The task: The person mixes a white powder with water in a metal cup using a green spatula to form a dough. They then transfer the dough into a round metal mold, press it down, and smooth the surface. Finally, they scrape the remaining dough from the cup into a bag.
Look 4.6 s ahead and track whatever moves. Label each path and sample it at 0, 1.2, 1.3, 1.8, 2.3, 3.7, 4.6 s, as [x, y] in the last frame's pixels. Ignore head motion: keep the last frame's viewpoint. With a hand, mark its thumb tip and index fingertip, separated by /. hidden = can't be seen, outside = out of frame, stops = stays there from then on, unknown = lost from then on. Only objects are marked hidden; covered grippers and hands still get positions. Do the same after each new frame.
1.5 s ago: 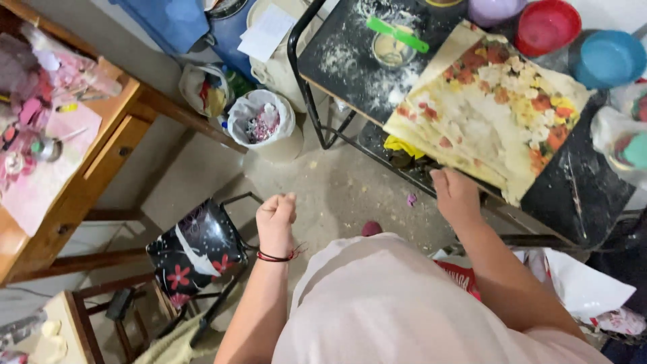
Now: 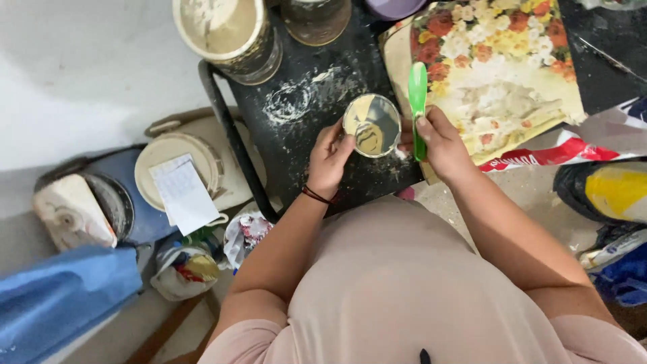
gray metal cup: [372, 125] outside outside outside outside outside outside
green spatula: [418, 109] outside outside outside outside outside outside
left hand: [350, 136]/[343, 117] outside outside outside outside outside outside
right hand: [420, 119]/[413, 123] outside outside outside outside outside outside

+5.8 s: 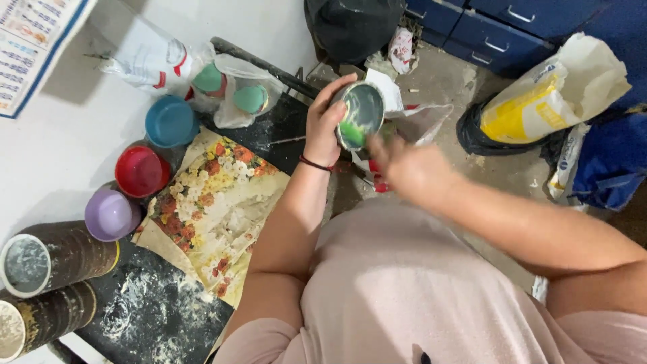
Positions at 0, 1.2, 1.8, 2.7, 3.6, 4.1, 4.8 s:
gray metal cup: [357, 115] [345, 112] [347, 108] [325, 114] [346, 130] [344, 132] [341, 118]
green spatula: [359, 138] [350, 147] [412, 113] [404, 109] [385, 133] [382, 150] [357, 161]
left hand: [348, 105]/[354, 80] [317, 123]/[330, 80] [330, 89]/[335, 76] [292, 102]/[307, 94] [308, 99]/[340, 103] [321, 110]/[338, 104] [338, 123]/[330, 91]
right hand: [391, 153]/[381, 141] [369, 169]/[354, 168] [436, 115]/[420, 104] [419, 128]/[420, 116] [403, 127]/[389, 121] [397, 151]/[387, 144] [372, 179]/[363, 177]

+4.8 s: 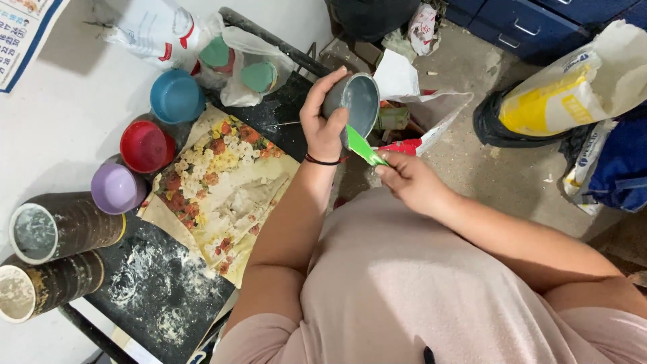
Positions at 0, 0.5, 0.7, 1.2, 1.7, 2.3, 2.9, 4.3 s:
gray metal cup: [352, 105] [361, 109] [363, 108] [359, 99] [319, 127] [310, 161] [179, 298] outside
green spatula: [366, 150] [407, 116] [426, 114] [374, 147] [407, 101] [339, 145] [141, 310] outside
left hand: [348, 110]/[342, 74] [335, 81]/[350, 78] [355, 91]/[355, 76] [352, 113]/[345, 70] [293, 131]/[303, 112] [287, 167]/[291, 147] [182, 319]/[181, 302] outside/[119, 312]
right hand: [380, 169]/[371, 167] [431, 118]/[410, 114] [449, 116]/[436, 110] [397, 168]/[385, 167] [429, 116]/[428, 110] [364, 148]/[361, 152] [198, 260]/[200, 255] [219, 301]/[206, 247]

